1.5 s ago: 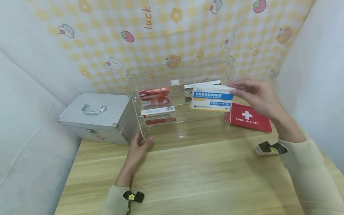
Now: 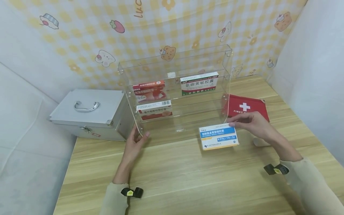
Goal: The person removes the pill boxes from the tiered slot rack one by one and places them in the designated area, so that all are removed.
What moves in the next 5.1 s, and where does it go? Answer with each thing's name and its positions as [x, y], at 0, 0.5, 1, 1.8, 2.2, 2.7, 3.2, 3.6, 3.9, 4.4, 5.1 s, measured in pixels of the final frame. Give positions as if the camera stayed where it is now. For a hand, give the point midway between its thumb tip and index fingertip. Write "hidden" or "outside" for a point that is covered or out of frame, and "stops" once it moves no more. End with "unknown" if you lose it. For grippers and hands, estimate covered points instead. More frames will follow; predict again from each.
blue and white pill box: [219, 137] [216, 139] [216, 140] [214, 142] stops
white pill box with red stripe: [155, 110] [155, 110] [155, 110] [155, 110] [155, 110] [154, 111] [154, 112] [154, 112] [154, 112] [153, 111] [150, 103]
right hand: [229, 124] [224, 128] [223, 129] [192, 107] [171, 102] [165, 106] [163, 108] [163, 108] [163, 107] [164, 106] [163, 96]

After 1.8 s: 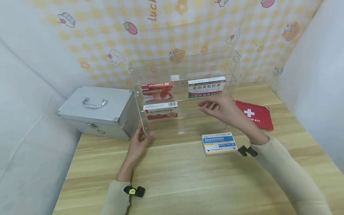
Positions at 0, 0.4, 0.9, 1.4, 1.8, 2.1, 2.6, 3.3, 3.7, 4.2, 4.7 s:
white pill box with red stripe: [161, 111] [161, 111] [161, 111] [160, 112] [160, 112] [160, 112] [160, 111] [158, 103] [158, 119] [167, 140] [169, 150]
right hand: [199, 109] [178, 103] [172, 107] [169, 109] [169, 108] [170, 108] [171, 106] [171, 97] [173, 112] [179, 133] [181, 143]

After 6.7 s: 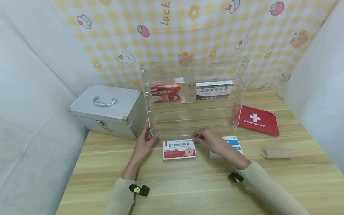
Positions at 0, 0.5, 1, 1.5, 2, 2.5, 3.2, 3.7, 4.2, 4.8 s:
green and white pill box: [214, 91] [214, 91] [214, 90] [213, 91] [213, 91] [211, 89] [217, 77] [216, 97] [221, 134] [230, 174]
right hand: [192, 139] [227, 101] [230, 83] [228, 84] [228, 84] [228, 80] [237, 67] [236, 86] [239, 126] [247, 163]

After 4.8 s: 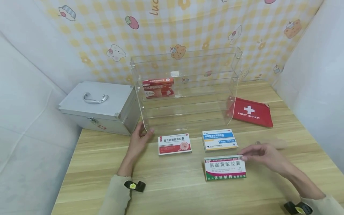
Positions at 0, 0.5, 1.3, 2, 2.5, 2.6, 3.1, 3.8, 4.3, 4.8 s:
right hand: [242, 157] [241, 159] [238, 158] [236, 137] [190, 90] [182, 85] [167, 82] [167, 83] [167, 83] [167, 76]

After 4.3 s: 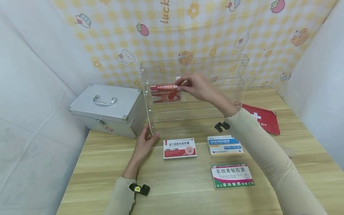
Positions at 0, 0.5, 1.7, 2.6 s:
red-orange pill box: [166, 94] [166, 90] [176, 143] [183, 177]
right hand: [174, 87] [175, 80] [189, 131] [191, 165]

